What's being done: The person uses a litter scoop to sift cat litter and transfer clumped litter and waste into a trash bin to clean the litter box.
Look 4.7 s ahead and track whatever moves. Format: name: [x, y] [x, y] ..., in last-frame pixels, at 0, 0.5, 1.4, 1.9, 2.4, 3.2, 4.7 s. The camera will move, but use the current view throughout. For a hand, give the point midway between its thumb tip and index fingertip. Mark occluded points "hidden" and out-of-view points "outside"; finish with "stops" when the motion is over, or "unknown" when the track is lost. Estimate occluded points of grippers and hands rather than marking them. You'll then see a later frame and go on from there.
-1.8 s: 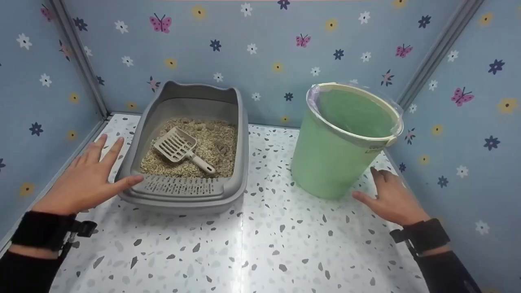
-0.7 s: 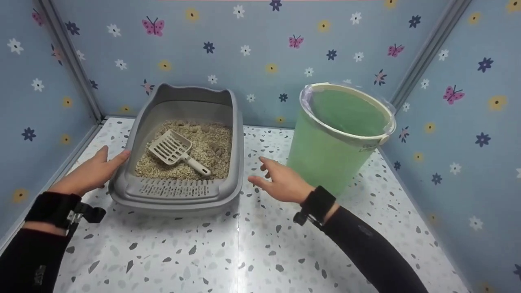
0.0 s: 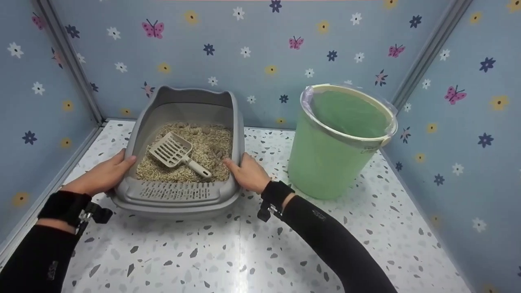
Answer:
gray litter box: [184, 154] [184, 154] [209, 163] [223, 169] [232, 173] [237, 175] [236, 175]
beige slotted litter scoop: [177, 152] [177, 152] [177, 152] [177, 152] [177, 152] [177, 152] [215, 166]
left hand: [125, 147] [130, 149] [157, 161] [167, 166] [175, 167] [182, 164] [185, 162]
right hand: [225, 156] [231, 152] [255, 163] [269, 172] [280, 178] [288, 175] [242, 174]

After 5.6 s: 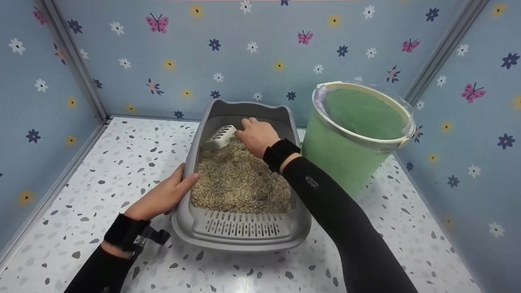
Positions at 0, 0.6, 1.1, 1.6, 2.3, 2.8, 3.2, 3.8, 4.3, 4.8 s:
beige slotted litter scoop: [225, 135] [232, 137] [253, 141] [258, 153] [241, 139] [245, 149] [265, 158] [266, 157] [266, 156] [273, 161]
right hand: [237, 134] [242, 133] [267, 137] [272, 149] [256, 145] [261, 149] [284, 155] unknown

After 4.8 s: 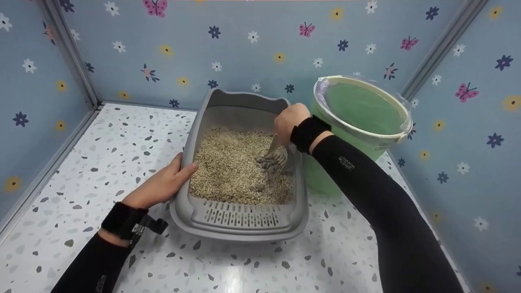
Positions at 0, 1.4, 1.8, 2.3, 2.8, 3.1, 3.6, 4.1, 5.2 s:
beige slotted litter scoop: [276, 152] [249, 158] [234, 160] [223, 161] [222, 158] [223, 158] [222, 156] [222, 156] [221, 150]
right hand: [281, 129] [261, 147] [239, 155] [233, 161] [231, 156] [232, 157] [234, 155] stops

